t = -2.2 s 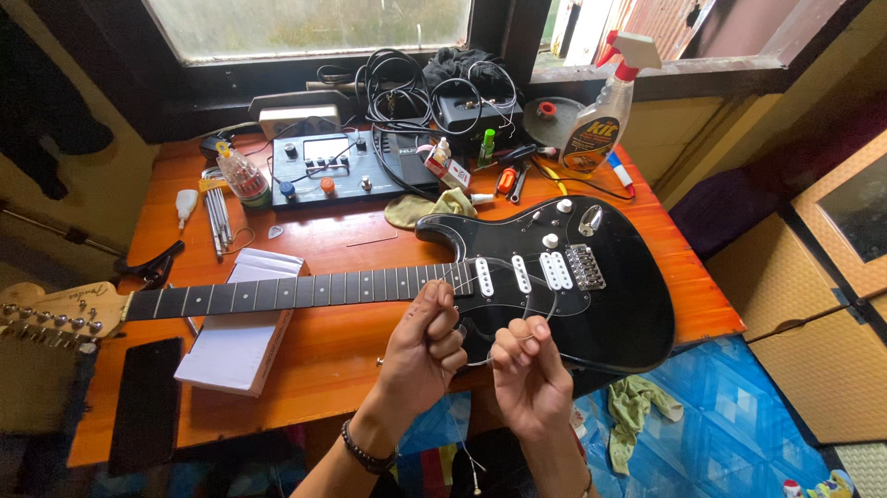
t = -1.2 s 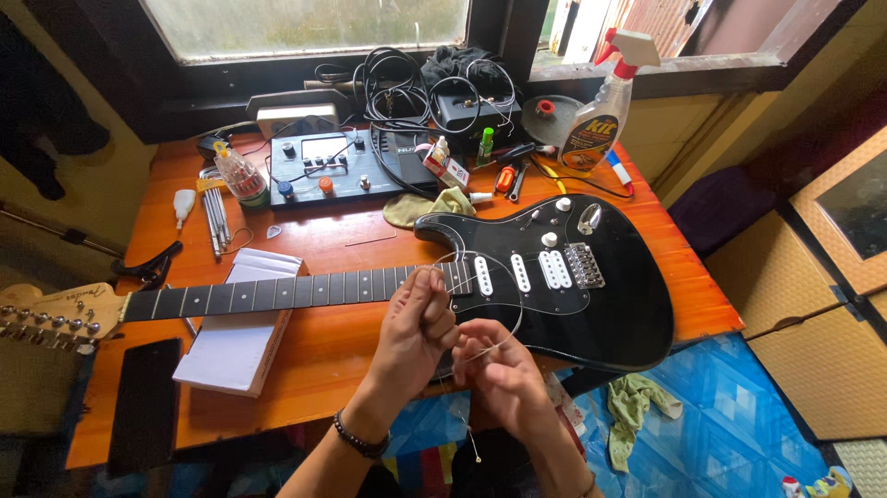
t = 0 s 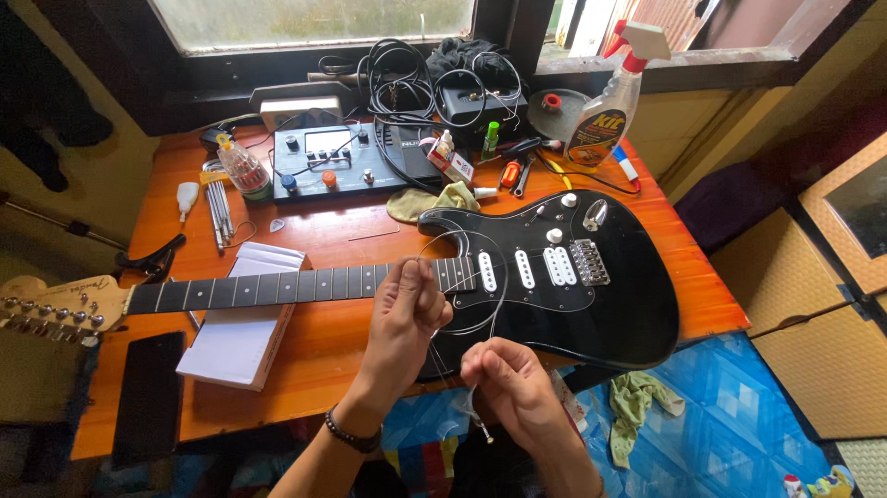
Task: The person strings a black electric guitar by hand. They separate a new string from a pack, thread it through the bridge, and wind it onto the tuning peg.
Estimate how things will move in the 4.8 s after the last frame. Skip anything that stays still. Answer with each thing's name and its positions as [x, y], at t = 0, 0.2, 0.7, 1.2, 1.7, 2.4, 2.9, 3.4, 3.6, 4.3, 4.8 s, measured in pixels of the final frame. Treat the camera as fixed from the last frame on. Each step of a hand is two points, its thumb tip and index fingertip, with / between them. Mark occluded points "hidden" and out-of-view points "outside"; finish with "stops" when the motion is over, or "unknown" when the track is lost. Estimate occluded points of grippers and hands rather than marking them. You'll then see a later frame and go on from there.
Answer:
coiled bundle of guitar strings: [460, 284] [462, 283] [476, 294] [504, 311] [498, 311] [485, 304] [481, 302] [487, 302] [489, 308] [500, 324] [469, 301]
left hand: [414, 264]/[430, 281] [416, 268]/[430, 285] [428, 279]/[434, 293] [447, 291]/[460, 311] [446, 291]/[458, 309] [430, 282]/[445, 297] [427, 284]/[435, 300] [431, 293]/[431, 312] [431, 296]/[432, 319] [449, 313]/[446, 331] [430, 299]/[440, 317]
right hand: [486, 356]/[476, 366] [493, 356]/[489, 370] [488, 345]/[477, 352] [506, 347]/[503, 339] [519, 341]/[500, 351] [468, 381]/[461, 339] [483, 370]/[470, 386] [486, 372]/[468, 378] [491, 380]/[474, 383] [519, 374]/[501, 371] [488, 376]/[477, 382]

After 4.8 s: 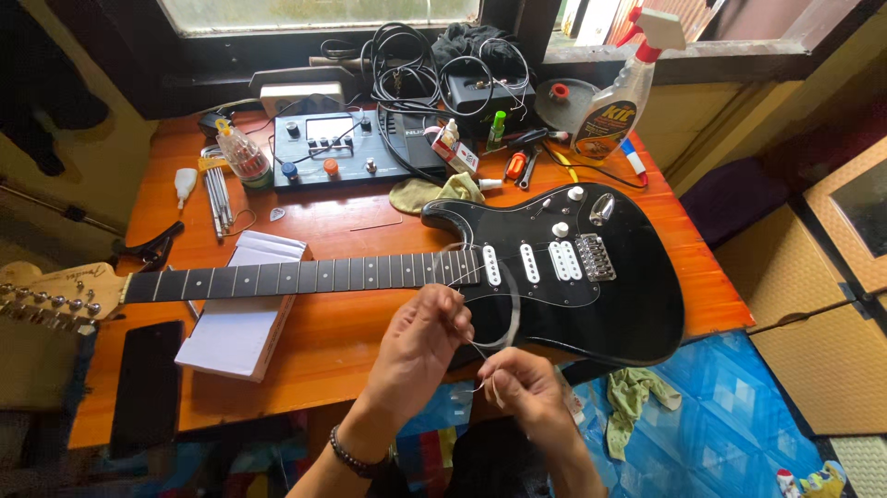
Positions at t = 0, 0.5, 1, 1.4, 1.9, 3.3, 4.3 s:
coiled bundle of guitar strings: [475, 297] [455, 339] [470, 288] [471, 286] [464, 290] [434, 259] [416, 188]
left hand: [436, 295]/[447, 314] [423, 296]/[450, 311] [423, 285]/[428, 307] [427, 288]/[422, 300] [419, 285]/[420, 307] [399, 235]/[420, 244] [399, 185]/[414, 200]
right hand: [493, 373]/[481, 379] [480, 385]/[462, 380] [489, 364]/[478, 359] [474, 363]/[465, 358] [489, 375]/[480, 370] [463, 291]/[447, 286] [457, 208]/[447, 209]

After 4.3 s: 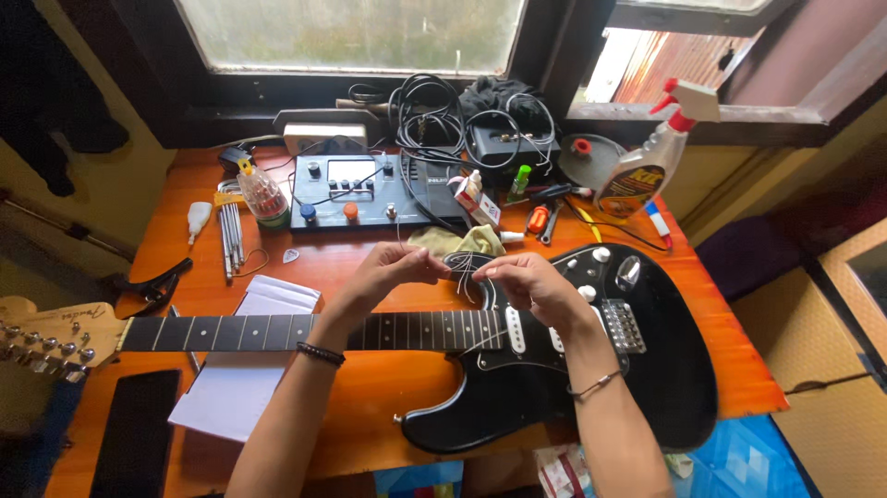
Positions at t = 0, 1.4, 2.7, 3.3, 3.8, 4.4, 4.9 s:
coiled bundle of guitar strings: [446, 252] [399, 251] [395, 248] [399, 249] [402, 248] [406, 253] [413, 249]
left hand: [430, 250]/[444, 266] [427, 265]/[440, 265] [430, 262]/[446, 262] [428, 257]/[439, 258] [430, 266]/[440, 269] [436, 274]/[446, 278] [438, 278]/[445, 282]
right hand: [487, 274]/[476, 274] [454, 278]/[445, 279] [456, 276]/[439, 242] [459, 279]/[435, 258] [489, 284]/[455, 286] [475, 264]/[460, 274] [483, 265]/[475, 234]

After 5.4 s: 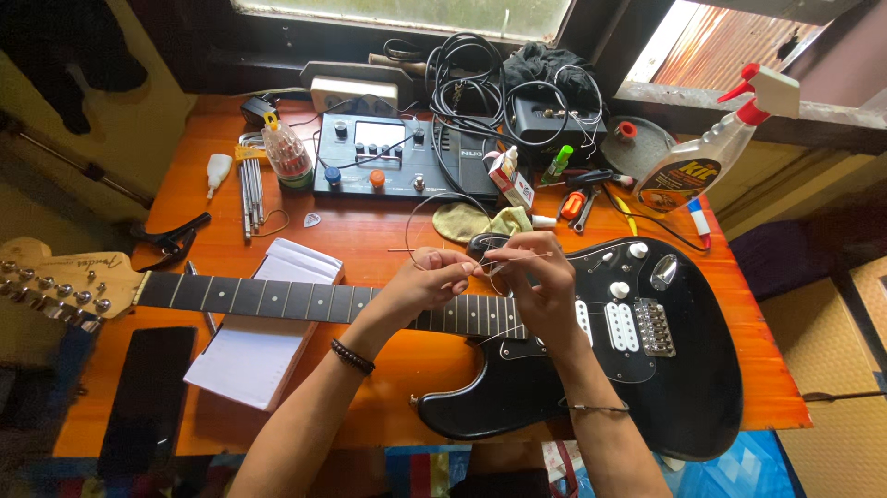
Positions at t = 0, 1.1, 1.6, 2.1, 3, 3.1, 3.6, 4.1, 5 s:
coiled bundle of guitar strings: [452, 234] [477, 257] [485, 264] [477, 253] [482, 263] [481, 264] [473, 254] [465, 246] [472, 263]
left hand: [473, 267]/[480, 271] [488, 291]/[499, 300] [491, 291]/[502, 300] [490, 288]/[498, 294] [490, 291]/[502, 299] [490, 291]/[502, 299] [486, 289]/[495, 293] [479, 277]/[486, 280] [487, 299]/[494, 303]
right hand: [499, 260]/[490, 251] [497, 260]/[490, 258] [500, 255]/[497, 252] [499, 250]/[500, 238] [510, 247]/[525, 238] [508, 246]/[534, 238] [535, 246]/[526, 224] [537, 254]/[525, 232] [501, 262]/[486, 245]

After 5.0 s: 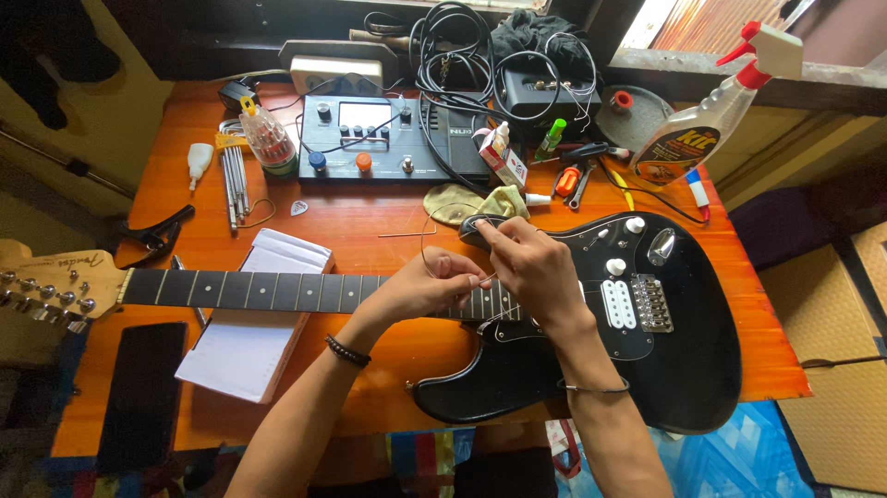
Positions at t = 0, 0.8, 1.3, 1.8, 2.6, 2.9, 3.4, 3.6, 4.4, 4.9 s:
coiled bundle of guitar strings: [463, 246] [471, 245] [475, 261] [481, 264] [481, 254] [478, 253] [473, 246] [469, 240] [608, 114] [606, 71]
left hand: [479, 282]/[487, 286] [478, 286]/[490, 291] [480, 295]/[489, 303] [481, 300]/[494, 308] [480, 292]/[487, 299] [480, 290]/[487, 297] [480, 286]/[487, 291] [479, 276]/[486, 279] [437, 218]/[443, 205] [439, 227]/[446, 214]
right hand: [493, 244]/[476, 227] [499, 233]/[512, 198] [519, 226]/[486, 216] [526, 217]/[514, 218] [551, 212]/[549, 207] [538, 246]/[537, 186] [518, 243]/[493, 234] [511, 238]/[499, 234] [629, 139]/[621, 138] [613, 84]/[607, 87]

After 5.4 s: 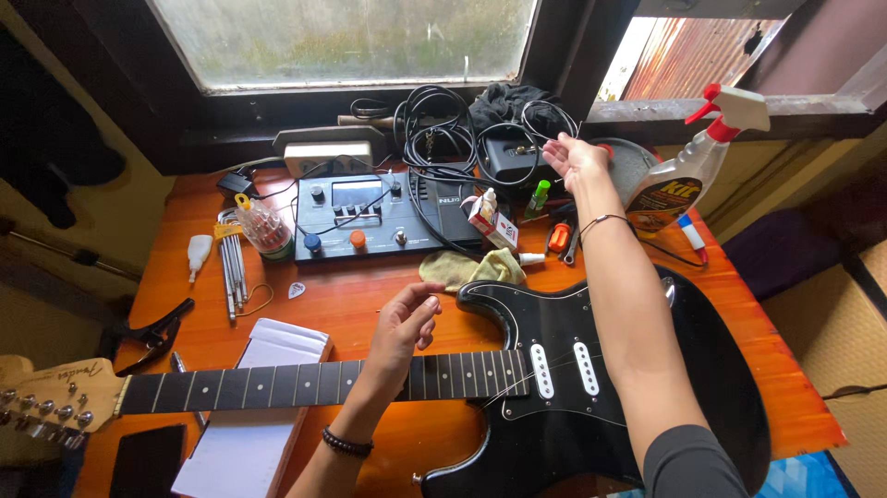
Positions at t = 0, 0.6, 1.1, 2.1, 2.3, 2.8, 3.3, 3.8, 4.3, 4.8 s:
short piece of guitar string: [542, 371] [542, 371] [542, 371] [542, 371] [554, 352] [568, 356] [572, 358] [584, 358] [618, 357] [655, 350]
left hand: [434, 300]/[442, 284] [438, 301]/[446, 286] [441, 302]/[449, 289] [525, 392]/[523, 368] [526, 384]/[528, 365] [559, 386]/[554, 380] [584, 388]/[584, 386] [601, 392]/[597, 390] [635, 397]/[627, 396] [699, 394]/[693, 389]
right hand: [562, 130]/[556, 139] [553, 135]/[557, 155] [599, 126]/[594, 157] [631, 356]/[632, 337] [630, 350]/[632, 343] [670, 347]/[667, 346] [666, 349]/[664, 352] [662, 351]/[661, 352] [667, 353]/[669, 340] [651, 348]/[653, 344]

